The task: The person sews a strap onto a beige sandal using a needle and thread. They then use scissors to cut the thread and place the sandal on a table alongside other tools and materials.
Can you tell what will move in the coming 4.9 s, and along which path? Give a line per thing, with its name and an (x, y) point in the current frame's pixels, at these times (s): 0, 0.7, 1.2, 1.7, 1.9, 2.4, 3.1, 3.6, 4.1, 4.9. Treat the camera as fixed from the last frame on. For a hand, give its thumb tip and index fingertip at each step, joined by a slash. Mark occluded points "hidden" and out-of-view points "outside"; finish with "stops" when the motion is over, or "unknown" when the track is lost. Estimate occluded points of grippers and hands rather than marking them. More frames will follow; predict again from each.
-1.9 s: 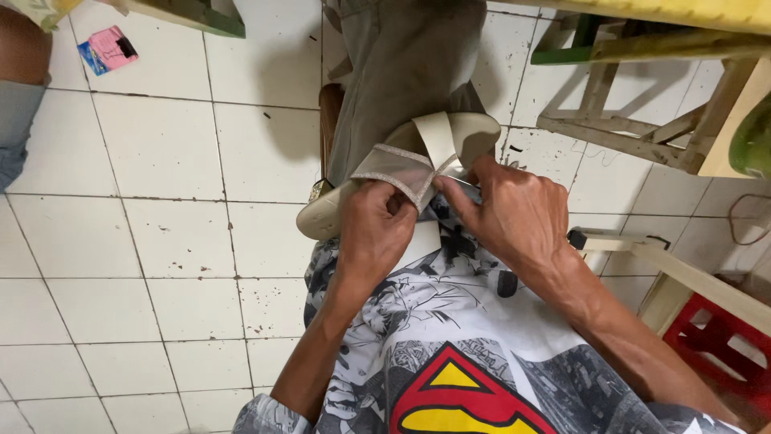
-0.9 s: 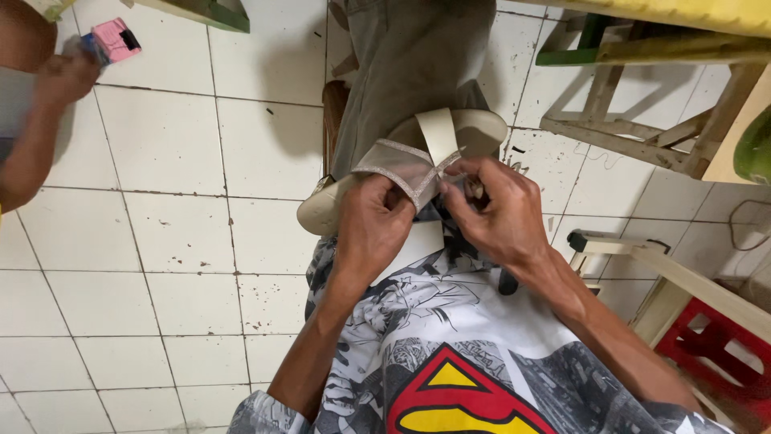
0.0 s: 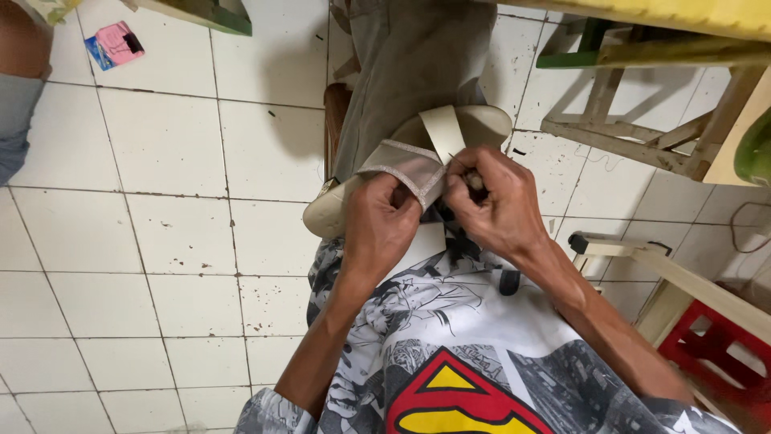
beige sandal with mesh and cream straps: (410, 166) (407, 168) (402, 173) (402, 173) (400, 171) (394, 162) (398, 160) (396, 160) (395, 160) (405, 162)
sewing awl with dark handle: (475, 181) (493, 179) (477, 181) (480, 174) (479, 172) (476, 160) (482, 176) (473, 186) (467, 190) (466, 191)
left hand: (411, 197)/(411, 209) (402, 202)/(403, 212) (378, 202)/(378, 207) (304, 225)/(315, 218) (291, 236)/(295, 225) (418, 191)/(431, 188) (417, 180)/(424, 175) (419, 180)/(422, 169) (421, 182)/(426, 166) (435, 183)/(442, 183)
right hand: (453, 179)/(451, 179) (468, 185)/(474, 156) (448, 178)/(457, 171) (453, 174)/(461, 168) (453, 176)/(461, 168) (449, 161)/(456, 156) (453, 170)/(455, 148) (456, 185)/(450, 167) (449, 190)/(439, 169) (463, 190)/(447, 180)

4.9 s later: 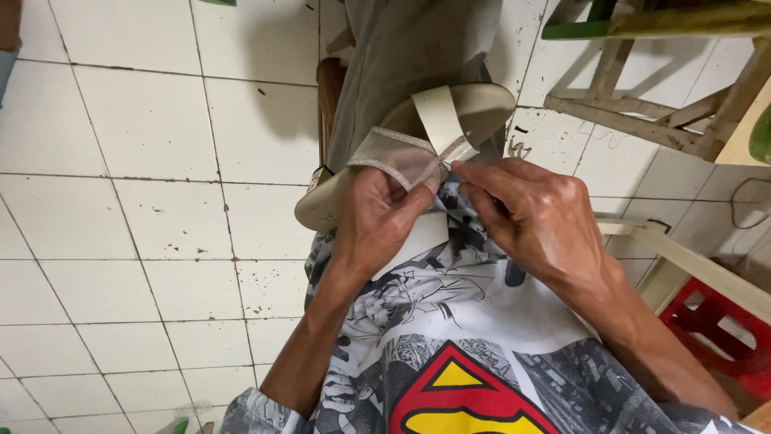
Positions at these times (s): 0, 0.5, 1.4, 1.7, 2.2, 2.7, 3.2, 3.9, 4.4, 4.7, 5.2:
sewing awl with dark handle: (472, 184) (470, 179) (482, 190) (484, 189) (484, 186) (484, 184) (487, 180) (462, 169) (464, 168) (486, 169) (489, 179)
left hand: (439, 177)/(446, 177) (442, 181)/(445, 171) (395, 193)/(397, 198) (398, 187)/(392, 196) (362, 228)/(373, 219) (405, 189)/(417, 186) (419, 196)/(420, 202) (424, 194)/(426, 205) (423, 191)/(421, 203) (414, 192)/(415, 201) (407, 185)/(405, 198)
right hand: (469, 184)/(452, 173) (479, 179)/(456, 164) (468, 188)/(450, 168) (465, 188)/(453, 169) (464, 190)/(457, 172) (464, 189)/(461, 171) (469, 182)/(462, 168) (469, 172)/(480, 187) (465, 172)/(471, 176) (487, 172)/(484, 174) (491, 183)/(492, 189)

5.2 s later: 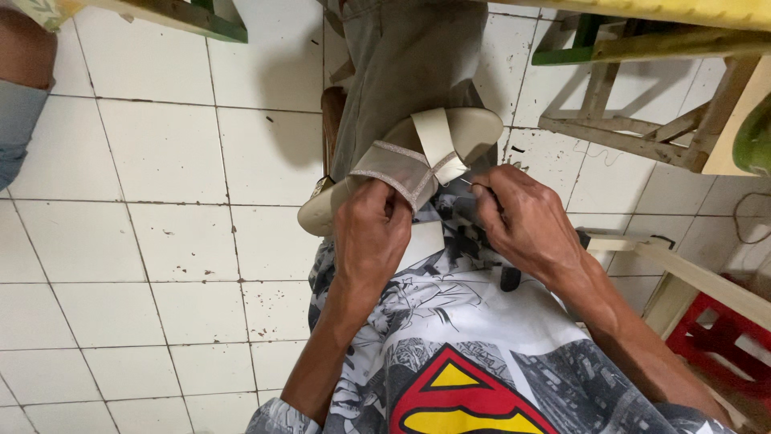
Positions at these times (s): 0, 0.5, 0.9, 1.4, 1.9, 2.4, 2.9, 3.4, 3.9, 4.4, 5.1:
sewing awl with dark handle: (477, 187) (461, 191) (484, 197) (493, 189) (500, 190) (479, 184) (477, 174) (478, 175) (477, 173) (480, 173) (494, 179)
left hand: (401, 193)/(399, 205) (399, 196)/(399, 208) (388, 193)/(389, 203) (378, 193)/(380, 204) (372, 190)/(377, 203) (377, 192)/(382, 202) (375, 192)/(381, 203) (372, 195)/(383, 194) stops
right hand: (479, 190)/(481, 196) (456, 189)/(458, 192) (465, 190)/(457, 201) (473, 176)/(467, 179) (479, 180)/(480, 176) (457, 178)/(458, 173) (464, 166)/(466, 164) (459, 166)/(458, 163) (453, 170)/(453, 164) (455, 169)/(453, 163) (474, 174)/(474, 172)

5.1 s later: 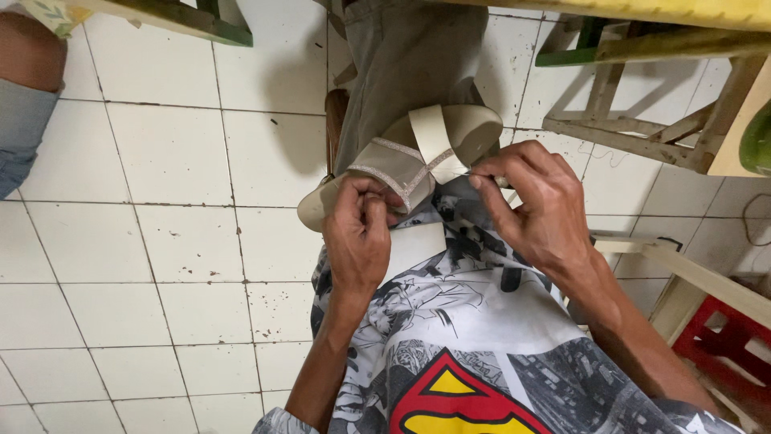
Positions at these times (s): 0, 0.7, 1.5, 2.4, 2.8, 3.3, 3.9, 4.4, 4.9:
sewing awl with dark handle: (495, 181) (478, 177) (511, 180) (475, 174) (462, 169) (460, 171) (502, 185) (477, 190) (474, 192)
left hand: (375, 195)/(388, 197) (375, 193)/(389, 197) (367, 203)/(377, 200) (387, 195)/(399, 191) (387, 192)/(396, 193) (391, 197)/(392, 194) (414, 183)/(417, 192) (415, 185)/(416, 191) (418, 183)/(423, 185)
right hand: (476, 176)/(475, 174) (464, 172)/(465, 170) (476, 181)/(488, 155) (452, 174)/(448, 165) (445, 171)/(445, 165) (440, 172)/(445, 166) (497, 191)/(488, 174) (460, 190)/(448, 167) (455, 192)/(443, 172)

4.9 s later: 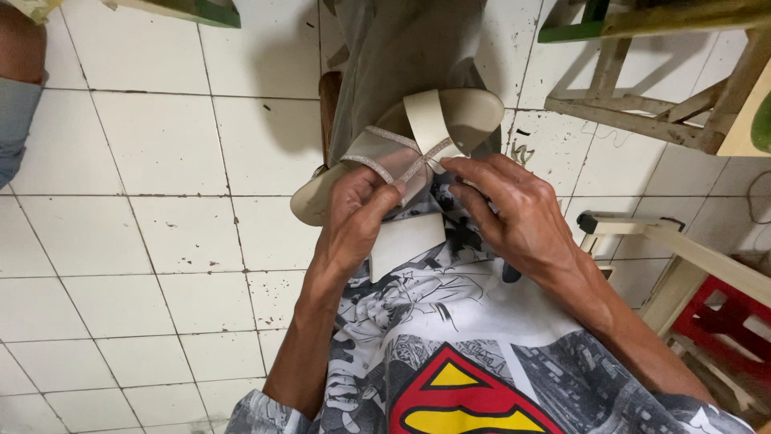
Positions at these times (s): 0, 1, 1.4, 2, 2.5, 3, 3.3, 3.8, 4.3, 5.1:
sewing awl with dark handle: (473, 183) (472, 175) (473, 170) (466, 165) (466, 178) (469, 178) (473, 175) stops
left hand: (412, 177)/(418, 179) (408, 195)/(411, 198) (413, 187)/(419, 192) (405, 186)/(412, 180) (332, 199)/(335, 196) (299, 225)/(297, 212) (400, 194)/(388, 199) (363, 229)/(369, 223) (359, 209)/(365, 210) (414, 184)/(429, 173)
right hand: (452, 184)/(440, 163) (452, 171)/(437, 160) (453, 167)/(436, 155) (441, 171)/(429, 162) (447, 174)/(434, 160) (445, 178)/(437, 162) (457, 180)/(460, 161) (455, 177)/(457, 161) (456, 176)/(455, 160) (461, 176)/(456, 159)

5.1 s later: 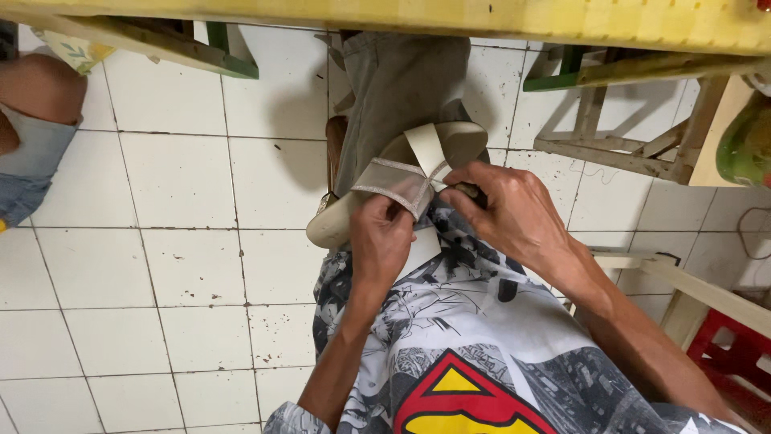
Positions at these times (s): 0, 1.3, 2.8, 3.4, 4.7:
sewing awl with dark handle: (464, 189) (458, 184) (460, 190) (484, 186) (465, 195)
left hand: (411, 202)/(424, 193) (416, 210)/(421, 218) (390, 205)/(393, 215) (383, 201)/(384, 212) (384, 199)/(384, 213)
right hand: (451, 194)/(447, 180) (445, 185)/(463, 185) (444, 179)/(443, 191) (468, 167)/(461, 184) (444, 191)/(443, 189)

